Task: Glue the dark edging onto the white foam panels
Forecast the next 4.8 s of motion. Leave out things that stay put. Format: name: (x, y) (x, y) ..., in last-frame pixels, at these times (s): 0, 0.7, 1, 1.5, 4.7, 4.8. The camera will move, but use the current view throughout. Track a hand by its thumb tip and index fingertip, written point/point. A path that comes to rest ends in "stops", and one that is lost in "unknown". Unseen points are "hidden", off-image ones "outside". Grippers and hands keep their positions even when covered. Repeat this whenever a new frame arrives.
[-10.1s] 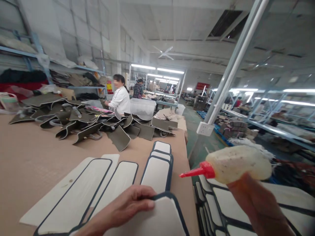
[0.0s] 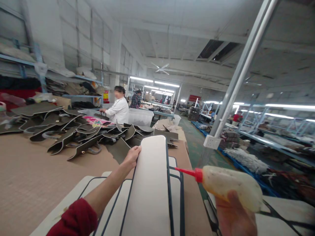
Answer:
glue squeeze bottle with red nozzle: (228, 184) (224, 170) (220, 179) (220, 183) outside outside
white foam panel with dark edging: (149, 190) (146, 191) (145, 193) (143, 196) (199, 190) (208, 197)
left hand: (147, 146)/(142, 150) (155, 151)/(149, 155) (156, 151)/(150, 155) (155, 151)/(150, 155) (166, 179)/(172, 178) (169, 192)/(173, 191)
right hand: (231, 185)/(232, 170) (226, 171)/(233, 160) (222, 182)/(222, 167) (220, 185)/(222, 177) outside/(239, 226) outside/(253, 235)

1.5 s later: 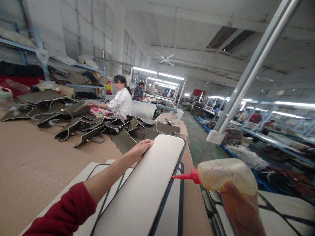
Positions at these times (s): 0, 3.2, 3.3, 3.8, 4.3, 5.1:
glue squeeze bottle with red nozzle: (224, 176) (232, 226) outside outside outside outside
white foam panel with dark edging: (146, 184) (200, 181) (209, 188) (219, 210) (188, 207) (171, 229)
left hand: (158, 142)/(153, 145) (168, 169)/(174, 169) (170, 182)/(174, 181) (203, 193)/(197, 168) (203, 192)/(199, 186) (188, 205)/(193, 199)
right hand: (225, 177)/(226, 170) outside/(238, 215) outside/(251, 224) outside outside outside

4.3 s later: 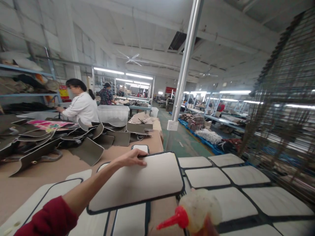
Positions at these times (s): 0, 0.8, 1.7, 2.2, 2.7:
glue squeeze bottle with red nozzle: (198, 210) (214, 168) (228, 187) (234, 194) (237, 196)
white foam panel with dark edging: (138, 182) (113, 199) (115, 200) (119, 195) (122, 192)
left hand: (148, 167)/(149, 165) (127, 178)/(137, 174) (130, 177)/(140, 173) (132, 174)/(141, 173) (132, 172)/(141, 170)
right hand: (213, 206)/(206, 193) (215, 169)/(217, 154) (227, 193)/(227, 165) (230, 197)/(229, 169) (230, 202)/(238, 180)

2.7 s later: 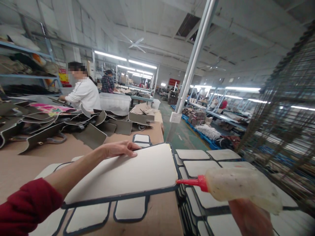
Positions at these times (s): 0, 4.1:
glue squeeze bottle with red nozzle: (237, 186) (192, 163)
white foam panel with dark edging: (127, 174) (144, 172)
left hand: (137, 158)/(145, 157) (148, 152)/(151, 150)
right hand: (230, 190)/(239, 172) (189, 170)/(197, 163)

